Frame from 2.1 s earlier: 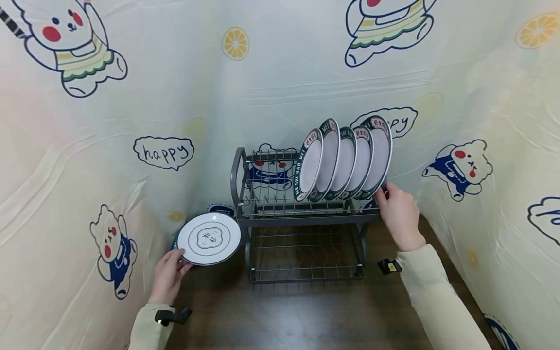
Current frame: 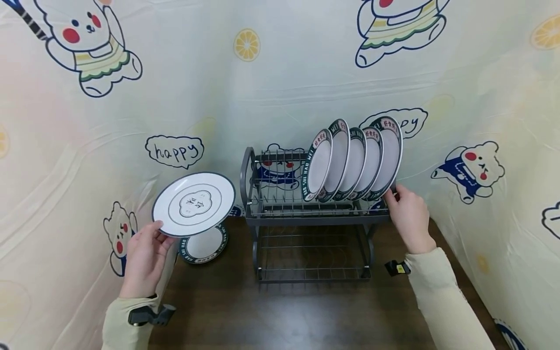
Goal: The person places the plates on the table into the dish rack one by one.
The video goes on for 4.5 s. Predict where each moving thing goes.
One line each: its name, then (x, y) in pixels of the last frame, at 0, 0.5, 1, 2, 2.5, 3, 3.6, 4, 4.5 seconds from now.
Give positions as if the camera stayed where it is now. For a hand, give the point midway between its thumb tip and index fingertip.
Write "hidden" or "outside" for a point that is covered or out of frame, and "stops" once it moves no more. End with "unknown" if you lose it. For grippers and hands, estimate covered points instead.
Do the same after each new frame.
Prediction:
white plate with thin dark rim and center emblem: (194, 204) (194, 200) (194, 196) (217, 199) (236, 205) (254, 207) (269, 208) (274, 207) (280, 201)
left hand: (155, 216) (152, 211) (152, 207) (172, 207) (189, 209) (207, 209) (223, 208) (229, 206) (237, 201)
right hand: (383, 196) (384, 195) (386, 193) (369, 196) (335, 209) (307, 213) (305, 215) (306, 216) (309, 211)

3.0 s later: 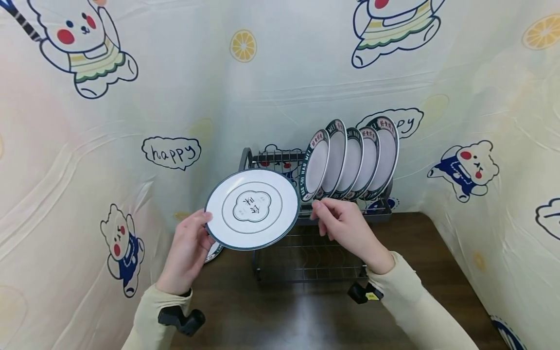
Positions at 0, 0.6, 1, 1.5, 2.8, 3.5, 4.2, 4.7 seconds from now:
white plate with thin dark rim and center emblem: (252, 208) (267, 209) (272, 208) (279, 201) (299, 147) (303, 162) (300, 167) (299, 168)
left hand: (205, 210) (220, 209) (227, 207) (235, 202) (234, 181) stops
right hand: (305, 213) (303, 215) (304, 216) (307, 211) (314, 142) (308, 143) (296, 143) (294, 141)

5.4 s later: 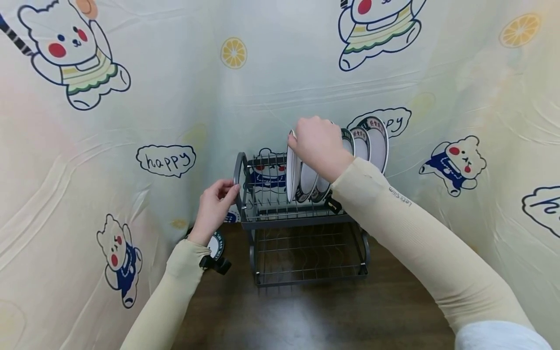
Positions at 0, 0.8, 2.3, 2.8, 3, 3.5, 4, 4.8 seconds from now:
left hand: (230, 186) (230, 187) (230, 187) (229, 188) (229, 189) (218, 199) (191, 223) (176, 267)
right hand: (290, 140) (314, 150) (397, 176) (377, 190) (376, 189) (375, 189) (376, 194) (376, 195)

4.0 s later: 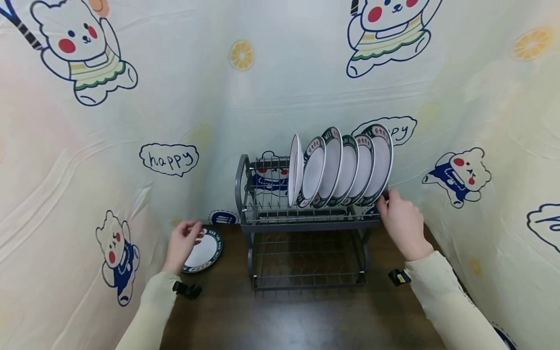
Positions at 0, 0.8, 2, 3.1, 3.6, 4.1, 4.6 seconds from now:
white plate with green lettered rim: (200, 250) (200, 250) (214, 239) (209, 245) (208, 251) (213, 247) (228, 232)
left hand: (191, 223) (174, 267) (178, 270) (176, 274) (169, 274) (165, 266) (164, 260)

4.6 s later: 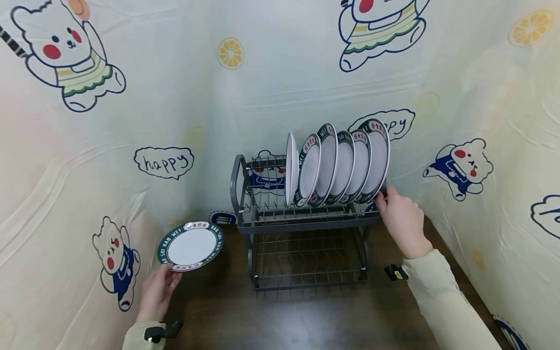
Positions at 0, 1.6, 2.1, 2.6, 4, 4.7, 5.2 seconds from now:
white plate with green lettered rim: (191, 246) (179, 238) (188, 235) (198, 232) (255, 233) (271, 242) (276, 237)
left hand: (163, 264) (136, 255) unknown
right hand: (378, 200) (386, 195) (376, 201) (355, 204) (311, 224) (301, 231) (306, 226)

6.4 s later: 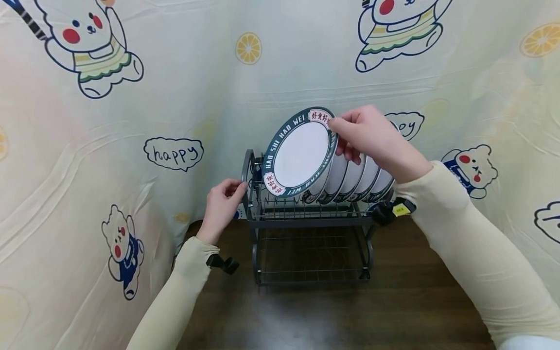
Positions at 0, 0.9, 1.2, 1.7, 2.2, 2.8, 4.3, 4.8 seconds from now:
white plate with green lettered rim: (300, 153) (296, 150) (295, 152) (293, 166) (293, 173) (295, 174) (297, 166) (297, 166)
right hand: (324, 134) (299, 120) (296, 123) (284, 131) (282, 139) (284, 142) (307, 135) (332, 162)

